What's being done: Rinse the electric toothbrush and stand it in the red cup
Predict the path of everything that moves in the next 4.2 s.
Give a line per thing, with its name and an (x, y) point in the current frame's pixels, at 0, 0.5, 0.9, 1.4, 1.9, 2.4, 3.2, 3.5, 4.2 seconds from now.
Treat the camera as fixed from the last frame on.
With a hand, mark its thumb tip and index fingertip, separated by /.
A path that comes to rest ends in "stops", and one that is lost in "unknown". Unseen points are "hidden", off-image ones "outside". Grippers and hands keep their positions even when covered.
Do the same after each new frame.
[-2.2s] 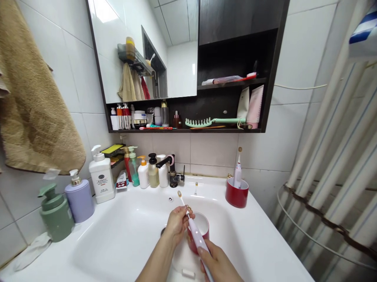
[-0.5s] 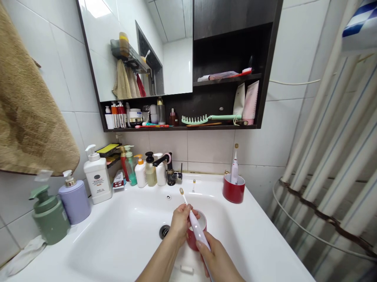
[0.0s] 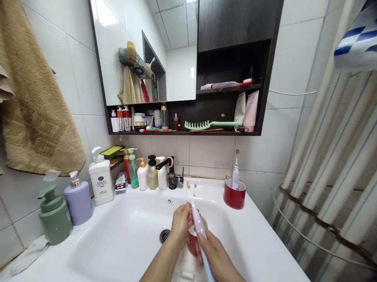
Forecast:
lilac electric toothbrush: (200, 229) (196, 206) (205, 187) (210, 173) stops
red cup with gold handle: (195, 239) (200, 242) (210, 212) (215, 187) (213, 186) stops
lilac electric toothbrush: (235, 176) (235, 176) (235, 176) (235, 176) (235, 176) (235, 176) (237, 185) (219, 210) (180, 212)
red cup with gold handle: (234, 194) (234, 194) (234, 194) (234, 194) (234, 194) (234, 194) (234, 205) (214, 233) hidden
toothbrush head with yellow bristles: (237, 156) (237, 156) (237, 156) (237, 156) (237, 156) (237, 156) (238, 159) (222, 174) (163, 177)
left hand: (190, 202)/(192, 207) (198, 246)/(199, 243) (207, 209)/(209, 208) (214, 186)/(218, 188) (208, 184)/(203, 171) (200, 175)/(210, 183) (204, 214)/(205, 224) (211, 209)/(207, 198) (174, 193)/(174, 190)
right hand: (198, 228)/(198, 239) (193, 207)/(194, 214) (208, 190)/(208, 188) (219, 187)/(220, 182) (218, 187)/(222, 176) (225, 181)/(217, 180) (234, 204)/(235, 206) (219, 235)/(217, 233) unknown

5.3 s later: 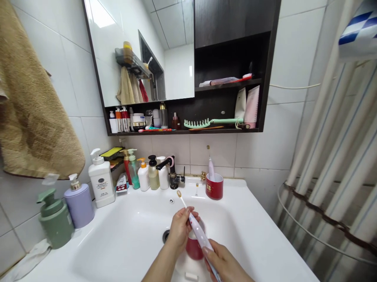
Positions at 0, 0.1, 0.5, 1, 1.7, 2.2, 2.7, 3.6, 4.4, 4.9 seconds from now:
lilac electric toothbrush: (200, 235) (199, 235) (197, 234) (197, 237) (204, 232) (205, 228) (207, 224) (197, 244) (197, 241) (198, 241)
toothbrush head with yellow bristles: (181, 199) (181, 200) (177, 199) (176, 200) (184, 187) (193, 186) stops
toothbrush head with grayish bristles: (197, 188) (197, 188) (197, 188) (197, 188) (197, 188) (197, 188) (198, 184) (178, 200) (177, 199) (180, 201)
left hand: (188, 207)/(192, 208) (190, 208)/(192, 212) (187, 206)/(187, 210) (185, 207)/(185, 211) (188, 194)/(189, 196) (193, 191)/(192, 190) (197, 192)/(195, 192) (182, 204)/(182, 208) (186, 205)/(185, 210) (188, 207)/(188, 213)
right hand: (203, 243)/(206, 258) (201, 244)/(204, 256) (197, 243)/(198, 251) (197, 246)/(197, 253) (205, 241)/(206, 251) unknown

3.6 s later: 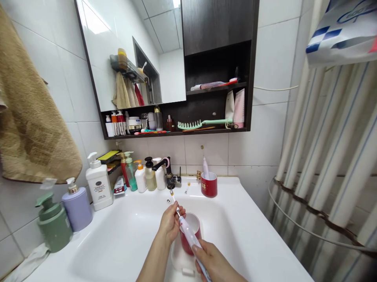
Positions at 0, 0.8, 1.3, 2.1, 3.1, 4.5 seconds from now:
lilac electric toothbrush: (206, 169) (206, 169) (206, 169) (206, 169) (206, 169) (230, 165)
red cup with gold handle: (209, 185) (209, 185) (209, 185) (209, 185) (209, 185) (226, 186)
lilac electric toothbrush: (190, 237) (190, 235) (191, 234) (191, 233) (187, 211) (208, 177)
red cup with gold handle: (190, 234) (190, 234) (190, 234) (190, 234) (192, 243) (210, 195)
toothbrush head with grayish bristles: (174, 198) (173, 197) (175, 199) (176, 196) (187, 183) (209, 156)
left hand: (177, 201)/(177, 206) (180, 203)/(180, 207) (182, 204)/(182, 210) (185, 204)/(184, 210) (188, 244)/(192, 243) (209, 199)/(211, 199)
right hand: (191, 241)/(192, 254) (190, 241)/(191, 251) (191, 239)/(191, 251) (192, 237)/(191, 251) (185, 212)/(185, 216) (223, 176)/(224, 172)

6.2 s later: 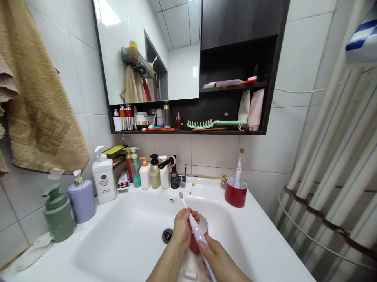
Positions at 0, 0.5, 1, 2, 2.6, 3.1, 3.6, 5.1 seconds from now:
lilac electric toothbrush: (198, 234) (198, 233) (198, 236) (197, 237) (206, 230) hidden hidden (202, 238)
toothbrush head with yellow bristles: (192, 188) (192, 188) (192, 188) (192, 188) (192, 188) (192, 188) (195, 188) (186, 201)
toothbrush head with grayish bristles: (183, 201) (182, 200) (182, 201) (181, 202) (190, 192) (195, 185) (202, 189) (202, 189)
left hand: (192, 208)/(191, 211) (191, 208)/(190, 211) (190, 209)/(190, 211) (190, 209)/(189, 210) (194, 200)/(195, 203) (203, 190)/(202, 191) (194, 194)/(194, 195) (195, 208)/(196, 215)
right hand: (198, 240)/(197, 248) (199, 242)/(196, 243) (200, 242)/(198, 250) (198, 240)/(198, 251) (205, 235)/(202, 245) unknown

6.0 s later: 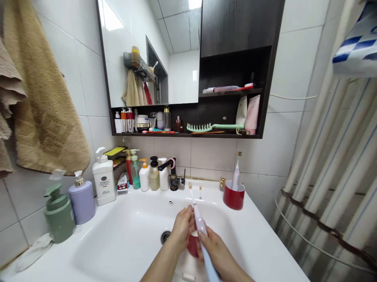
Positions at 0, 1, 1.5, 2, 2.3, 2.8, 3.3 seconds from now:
lilac electric toothbrush: (201, 227) (196, 210) (213, 177) (215, 174) stops
red cup with gold handle: (194, 243) (199, 241) (214, 197) (216, 190) stops
toothbrush head with yellow bristles: (191, 191) (195, 182) (213, 156) (216, 155) stops
left hand: (191, 205)/(193, 211) (193, 240)/(199, 241) (213, 196)/(215, 196) (214, 190)/(218, 188) (215, 189)/(202, 171) (190, 181)/(203, 202) (193, 205)/(200, 229)
right hand: (199, 225)/(198, 233) (192, 210)/(192, 216) (220, 192)/(220, 187) (220, 192)/(221, 186) (222, 189)/(228, 174) (227, 187)/(225, 207) (232, 187)/(234, 188)

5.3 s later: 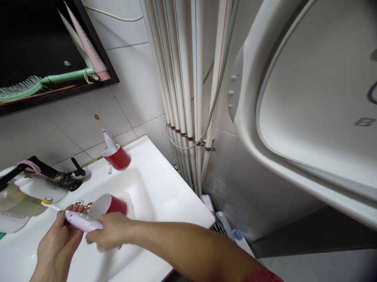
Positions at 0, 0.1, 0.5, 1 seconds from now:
right hand: (85, 243)/(96, 232) (88, 243)/(99, 229) (82, 255)/(86, 245) (85, 247)/(94, 232)

